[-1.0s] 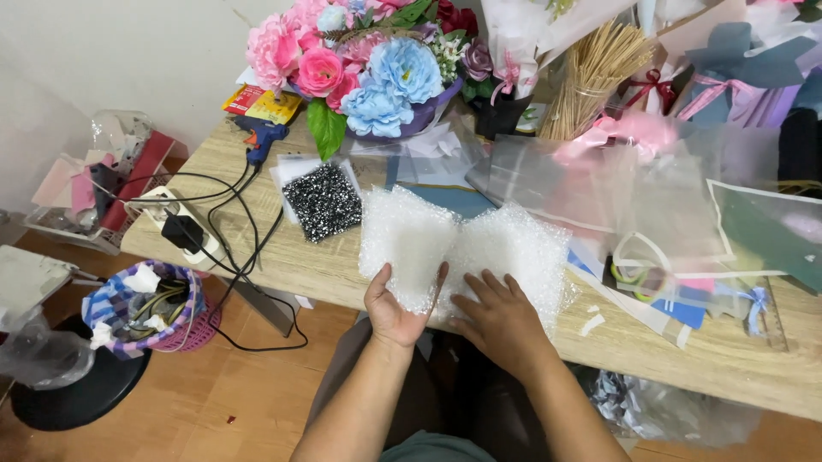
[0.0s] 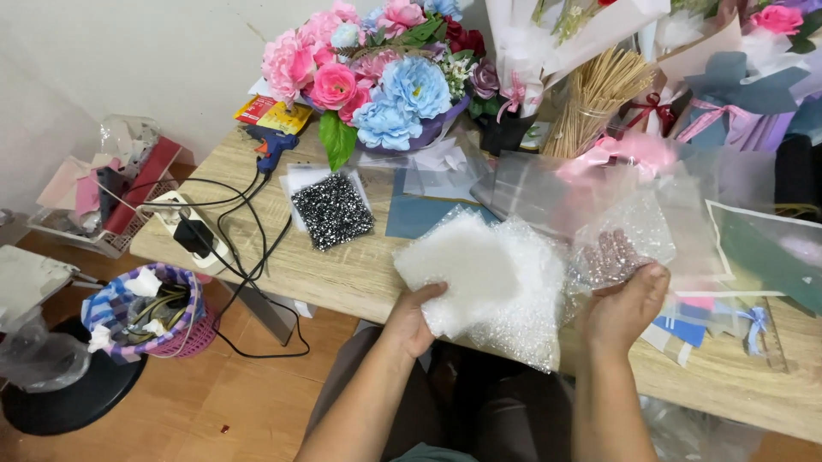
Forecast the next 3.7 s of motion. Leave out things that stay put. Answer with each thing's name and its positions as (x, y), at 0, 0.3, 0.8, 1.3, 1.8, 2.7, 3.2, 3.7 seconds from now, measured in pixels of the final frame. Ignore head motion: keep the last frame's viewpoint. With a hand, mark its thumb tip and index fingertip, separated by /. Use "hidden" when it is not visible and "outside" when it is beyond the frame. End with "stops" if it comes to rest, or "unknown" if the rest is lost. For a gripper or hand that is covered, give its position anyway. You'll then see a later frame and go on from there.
stack of bubble wrap squares: (456, 272) (449, 267) (418, 255) stops
clear bubble wrap sheet: (620, 240) (459, 269) hidden hidden hidden hidden hidden hidden
clear bubble wrap sheet: hidden hidden (507, 282) (507, 286) (508, 289) (505, 297) (506, 309) (505, 308)
left hand: (446, 281)/(447, 271) (431, 258)/(449, 259) (405, 266)/(419, 251) stops
right hand: (661, 265)/(638, 262) (463, 302)/(466, 287) (473, 331)/(473, 302) (476, 317)/(471, 306) (471, 323)/(469, 308) (484, 313)/(477, 303) (490, 322)/(476, 306) (492, 298)/(484, 289)

